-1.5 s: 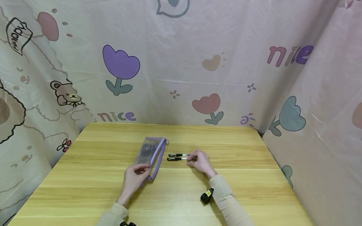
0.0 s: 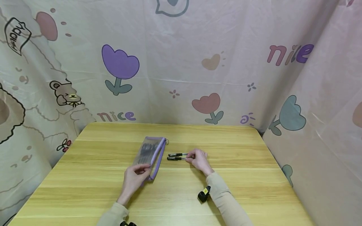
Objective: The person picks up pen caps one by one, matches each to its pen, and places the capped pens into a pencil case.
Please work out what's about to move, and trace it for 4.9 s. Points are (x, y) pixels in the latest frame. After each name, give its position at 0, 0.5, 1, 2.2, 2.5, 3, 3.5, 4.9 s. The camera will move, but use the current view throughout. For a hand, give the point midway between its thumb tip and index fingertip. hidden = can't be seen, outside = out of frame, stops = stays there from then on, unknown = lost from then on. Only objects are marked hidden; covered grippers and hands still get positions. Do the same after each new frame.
clear pen with black cap: (183, 158) (182, 157) (183, 154) (179, 154) (171, 157) (162, 158) (158, 157) hidden
right hand: (183, 161) (182, 160) (182, 158) (173, 158) (166, 159) (156, 159) (152, 156) (188, 152)

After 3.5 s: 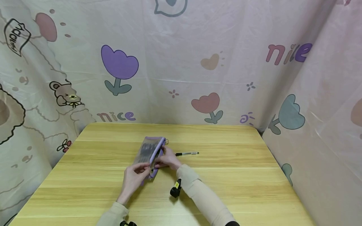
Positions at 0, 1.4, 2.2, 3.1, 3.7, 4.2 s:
right hand: (152, 155) (187, 152) (185, 156) stops

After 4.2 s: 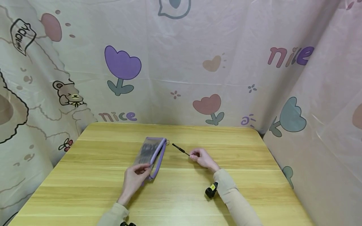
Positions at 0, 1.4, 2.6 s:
clear pen with black cap: (184, 152) (179, 154) (158, 157)
right hand: (186, 158) (174, 159) (152, 157)

